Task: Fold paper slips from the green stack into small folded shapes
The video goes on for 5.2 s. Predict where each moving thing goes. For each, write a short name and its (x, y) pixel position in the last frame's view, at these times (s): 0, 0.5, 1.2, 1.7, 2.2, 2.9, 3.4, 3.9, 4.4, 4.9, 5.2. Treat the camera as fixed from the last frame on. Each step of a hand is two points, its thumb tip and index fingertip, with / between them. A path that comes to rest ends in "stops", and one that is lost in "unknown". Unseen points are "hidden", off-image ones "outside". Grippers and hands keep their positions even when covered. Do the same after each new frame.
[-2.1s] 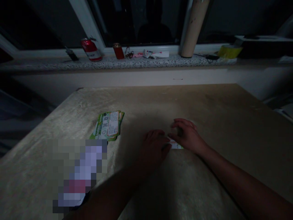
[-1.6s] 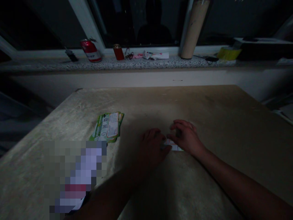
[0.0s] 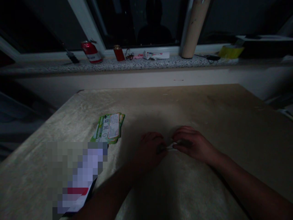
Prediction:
left hand: (165, 151)/(165, 147) (166, 150)/(169, 150) (164, 152)/(166, 151) (164, 149)/(167, 150) (162, 147)/(165, 144) (166, 147)/(165, 145) (162, 144)/(162, 144) (165, 146)/(162, 145) (163, 146)/(162, 147) (166, 147)/(165, 144) (170, 145)/(167, 150)
right hand: (174, 146)/(173, 144) (176, 146)/(176, 147) (174, 155)/(171, 150) (173, 151)/(169, 148) (172, 151)/(169, 150) (173, 151)/(167, 145) (173, 151)/(167, 145) (173, 151)/(168, 145) (175, 150)/(174, 144) (176, 144)/(176, 146) (177, 142)/(176, 144)

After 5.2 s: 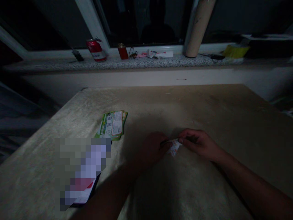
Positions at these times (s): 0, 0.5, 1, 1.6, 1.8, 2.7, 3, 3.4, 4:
small folded printed paper slip: (174, 146) (174, 144) (173, 146) (173, 146) (173, 146) (172, 145) (174, 149) (176, 153) (173, 152)
left hand: (173, 143)/(169, 147) (172, 142)/(169, 147) (174, 143)/(170, 150) (175, 143)/(170, 151) (175, 143)/(170, 151) (173, 141)/(168, 150) (177, 144)/(173, 152) (181, 147)/(176, 155) (178, 145)/(176, 152)
right hand: (179, 140)/(178, 142) (181, 142)/(177, 140) (178, 145)/(176, 142) (176, 144)/(177, 145) (176, 144)/(176, 144) (176, 145)/(178, 148) (176, 147)/(185, 154) (178, 146)/(189, 156) (180, 143)/(184, 152)

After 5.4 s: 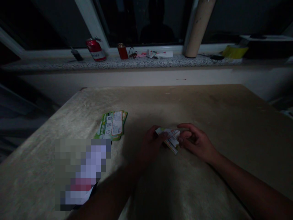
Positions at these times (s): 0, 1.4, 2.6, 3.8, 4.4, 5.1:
small folded printed paper slip: (170, 139) (173, 129) (176, 146) (171, 147) (172, 148) (175, 147)
left hand: (168, 133)/(165, 134) (165, 133)/(164, 136) (172, 152)/(172, 156) (166, 149)/(166, 148) stops
right hand: (179, 139)/(177, 130) (183, 135)/(185, 136) (180, 143)/(176, 144) (173, 148)/(171, 149) (175, 148)/(172, 150) (172, 141)/(175, 141)

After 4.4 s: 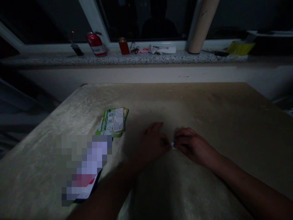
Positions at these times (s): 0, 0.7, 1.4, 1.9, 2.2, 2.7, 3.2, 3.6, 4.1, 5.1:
left hand: (168, 146)/(168, 145) (166, 145)/(167, 144) (165, 147)/(175, 141) (165, 147)/(176, 142) (165, 147)/(176, 142) (165, 147)/(175, 141) (164, 147)/(174, 141) (170, 149)/(176, 141) (174, 150)/(175, 143) (179, 142)/(176, 146)
right hand: (176, 146)/(173, 148) (173, 138)/(176, 138) (180, 130)/(183, 132) (183, 142)/(181, 137) (179, 144)/(181, 138) (181, 148)/(182, 141) (183, 146)/(182, 137) (181, 145)/(179, 133) (184, 136)/(181, 136) (180, 145)/(177, 144)

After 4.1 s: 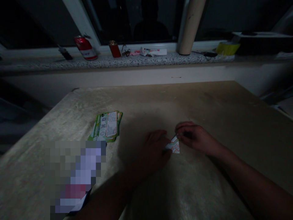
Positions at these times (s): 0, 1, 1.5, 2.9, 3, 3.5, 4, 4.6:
small folded printed paper slip: (174, 145) (170, 151) (170, 152) (174, 154) (173, 153) (173, 151) (169, 134) (166, 135)
left hand: (169, 152)/(171, 144) (174, 143)/(171, 147) (173, 146)/(172, 150) (173, 147)/(173, 154) (173, 148)/(172, 153) (172, 144)/(170, 150) (164, 137)/(163, 141) (159, 134)/(158, 140)
right hand: (178, 136)/(176, 137) (174, 147)/(172, 145) (173, 146)/(173, 147) (174, 146)/(177, 150) (174, 145)/(176, 150) (176, 138)/(177, 148) (173, 145)/(173, 147) (174, 146)/(173, 150)

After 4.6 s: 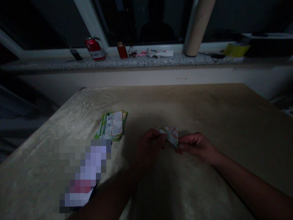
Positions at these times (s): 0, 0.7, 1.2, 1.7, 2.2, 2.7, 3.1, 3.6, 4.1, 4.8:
small folded printed paper slip: (171, 136) hidden hidden hidden (200, 173) (172, 139) (172, 134) (172, 134) (171, 136) (169, 138)
left hand: (165, 134)/(163, 141) (158, 131)/(165, 143) (160, 132)/(166, 143) (160, 132)/(165, 143) (161, 133)/(166, 143) (164, 138)/(166, 143) (167, 142)/(165, 129) (168, 140)/(167, 129) (166, 141)/(167, 130) (165, 142)/(165, 132)
right hand: (179, 148)/(177, 152) (219, 180)/(196, 167) (214, 190)/(204, 194) (216, 184)/(208, 192) (197, 162)/(192, 168) (182, 147)/(182, 151) (185, 142)/(181, 139) (183, 141)/(179, 137) (181, 143)/(176, 139) (178, 146)/(174, 142)

